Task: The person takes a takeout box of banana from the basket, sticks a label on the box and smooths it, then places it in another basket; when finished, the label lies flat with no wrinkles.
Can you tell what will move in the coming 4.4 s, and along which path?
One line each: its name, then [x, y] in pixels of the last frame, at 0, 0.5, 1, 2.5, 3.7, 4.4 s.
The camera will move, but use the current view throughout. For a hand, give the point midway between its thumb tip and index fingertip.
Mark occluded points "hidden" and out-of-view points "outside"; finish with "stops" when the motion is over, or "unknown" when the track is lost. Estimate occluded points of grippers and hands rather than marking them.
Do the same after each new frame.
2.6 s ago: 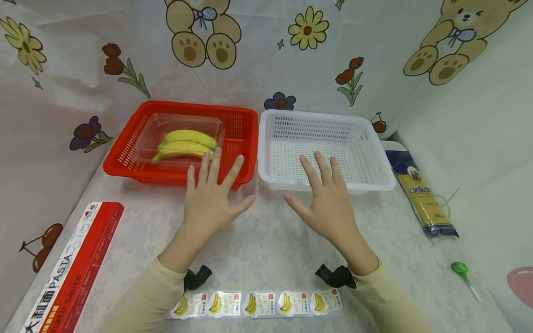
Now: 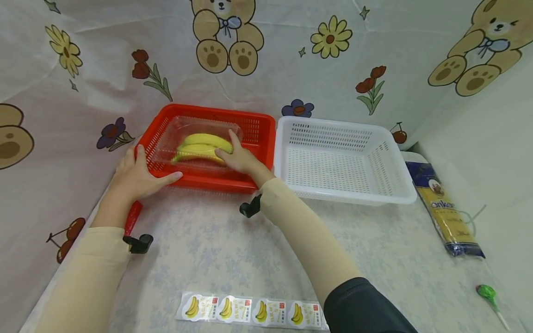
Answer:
clear plastic box of bananas: [199, 144] [200, 145] [204, 140] [254, 172] [293, 238] [316, 238]
right hand: [224, 140] [225, 137] [230, 130] [307, 167] [346, 237] [365, 238]

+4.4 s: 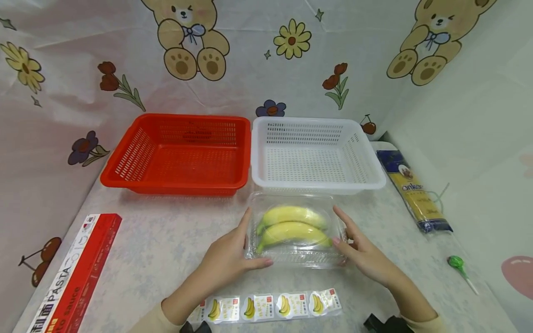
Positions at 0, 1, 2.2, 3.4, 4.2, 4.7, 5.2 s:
clear plastic box of bananas: [293, 229] [306, 226] stops
banana sticker label: [325, 302] [325, 302] [325, 302] [324, 296] [322, 247] [310, 214] [306, 211]
left hand: [264, 234] [276, 226] [318, 306] [321, 295] [313, 241] [303, 211] [300, 207]
right hand: [338, 224] [353, 220] [335, 301] [332, 294] [335, 246] [320, 213] [315, 211]

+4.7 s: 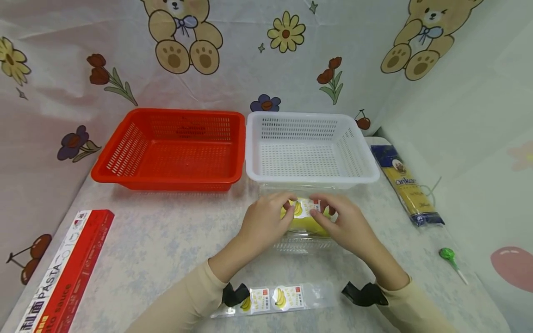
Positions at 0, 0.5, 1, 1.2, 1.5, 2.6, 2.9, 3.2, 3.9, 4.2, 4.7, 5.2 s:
left hand: [297, 205] [294, 202] [294, 202] [294, 203] [294, 208] [294, 209] [291, 210] [293, 210] [290, 213] [288, 211] [272, 212] [267, 222]
right hand: [314, 207] [310, 206] [310, 206] [310, 207] [312, 211] [312, 211] [314, 212] [312, 212] [317, 217] [324, 206] [361, 169] [366, 160]

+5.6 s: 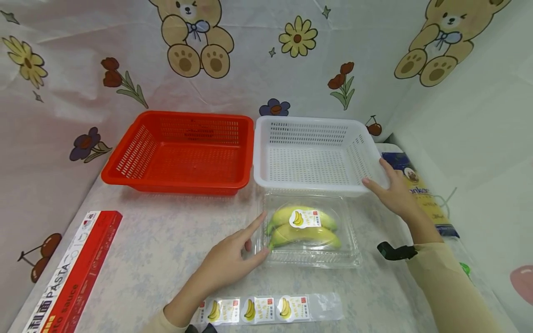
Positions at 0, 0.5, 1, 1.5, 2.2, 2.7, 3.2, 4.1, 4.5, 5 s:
clear plastic box of bananas: [306, 229] [308, 229] [303, 234] [289, 241] [283, 231] [293, 190] [307, 158] [315, 158] stops
banana sticker label: [305, 218] [306, 218] [302, 223] [289, 232] [279, 218] [290, 176] [305, 142] [319, 144] [320, 146] [315, 148]
left hand: [271, 234] [280, 233] [270, 233] [253, 240] [231, 230] [243, 185] [267, 147] [295, 139] [298, 144] [294, 154]

